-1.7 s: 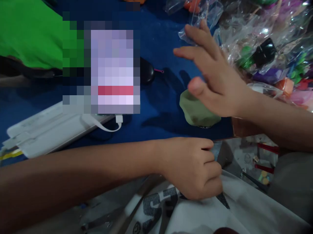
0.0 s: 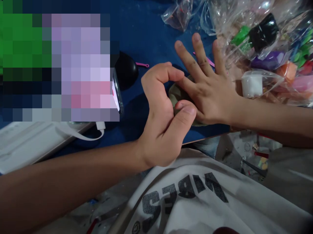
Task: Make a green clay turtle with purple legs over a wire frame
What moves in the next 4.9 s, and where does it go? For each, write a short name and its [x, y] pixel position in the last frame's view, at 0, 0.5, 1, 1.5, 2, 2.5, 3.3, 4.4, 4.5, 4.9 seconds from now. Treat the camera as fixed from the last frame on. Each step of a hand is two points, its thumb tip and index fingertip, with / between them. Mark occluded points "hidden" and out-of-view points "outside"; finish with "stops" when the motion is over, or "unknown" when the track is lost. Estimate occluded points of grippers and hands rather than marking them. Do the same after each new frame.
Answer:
olive green clay on wire frame: [188, 101] [190, 101] [199, 105] [200, 103] [199, 104] [196, 101] [197, 103] [188, 77] [187, 74] [186, 92]
right hand: [174, 113]/[162, 69] [164, 124]/[144, 85] unknown

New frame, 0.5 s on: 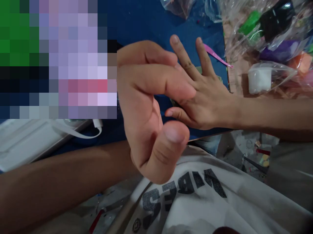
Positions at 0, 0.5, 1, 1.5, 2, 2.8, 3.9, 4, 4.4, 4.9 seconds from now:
olive green clay on wire frame: [192, 98] [201, 101] [202, 99] [202, 100] [198, 98] [199, 99] [190, 71] [189, 68] [188, 88] [191, 91]

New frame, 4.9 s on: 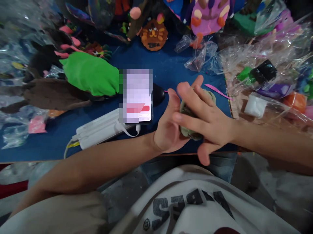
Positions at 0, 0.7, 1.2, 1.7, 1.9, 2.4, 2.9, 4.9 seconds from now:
olive green clay on wire frame: [197, 114] [203, 110] [207, 118] [199, 111] [196, 102] [200, 101] [204, 111] [211, 123]
left hand: [194, 91]/[207, 89] [194, 99]/[198, 92] [199, 103]/[202, 103] [187, 96]/[194, 96] [189, 96]/[188, 88] [200, 104]/[194, 90] [202, 109]/[201, 96] [204, 109]/[207, 118]
right hand: [187, 150]/[165, 120] [215, 94]/[212, 91] [225, 93]/[213, 99] [225, 90]/[216, 106] [224, 95]/[212, 99] [217, 99]/[217, 104] [227, 91]/[223, 106] [217, 107]/[214, 108]

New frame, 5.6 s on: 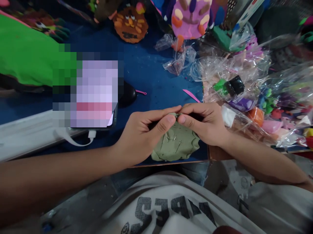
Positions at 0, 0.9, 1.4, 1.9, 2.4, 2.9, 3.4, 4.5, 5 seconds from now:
olive green clay on wire frame: [176, 138] [179, 135] [180, 136] [178, 139] [183, 112] [187, 133] [182, 132] [183, 139] [180, 125]
left hand: [179, 117]/[179, 108] [181, 132]/[182, 108] [182, 131]/[187, 115] [182, 134]/[178, 99] [177, 126]/[179, 103] [178, 138]/[186, 116] [182, 136]/[185, 117] [183, 144]/[182, 104] [168, 111]/[177, 108]
right hand: [177, 124]/[177, 122] [207, 129]/[183, 110] [191, 122]/[190, 122] [182, 126]/[181, 124] [214, 82]/[199, 98] [191, 106]/[190, 103] [189, 113]/[189, 116] [188, 129]/[186, 128] [211, 102]/[195, 104]

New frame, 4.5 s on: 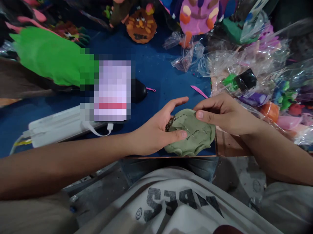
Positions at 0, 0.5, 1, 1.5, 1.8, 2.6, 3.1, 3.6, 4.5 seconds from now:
olive green clay on wire frame: [191, 133] [188, 117] [187, 122] [185, 122] [185, 123] [188, 120] [185, 125] [186, 129] [183, 130]
left hand: [190, 137]/[190, 99] [177, 104]/[185, 103] [181, 111]/[185, 110] [182, 113]/[184, 112] [189, 118]/[189, 112] [185, 116]/[181, 100] [185, 118]/[183, 101] [188, 124]/[187, 101] [184, 112]/[191, 115]
right hand: [196, 122]/[194, 123] [219, 94]/[203, 98] [206, 98]/[204, 102] [199, 118]/[195, 107] [195, 119]/[195, 106] unknown

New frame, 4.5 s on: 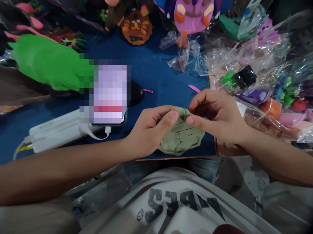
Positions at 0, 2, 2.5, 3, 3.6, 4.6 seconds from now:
olive green clay on wire frame: [180, 131] outside [239, 194] [239, 167] [236, 162] [236, 164]
smartphone showing a timer: [110, 94] [110, 94] [110, 94] [114, 92] [119, 96] [120, 103]
left hand: [179, 113]/[188, 115] outside/[199, 188] [103, 149]/[85, 126] [130, 98]/[94, 64] [131, 102]/[99, 74] [139, 106]/[103, 85]

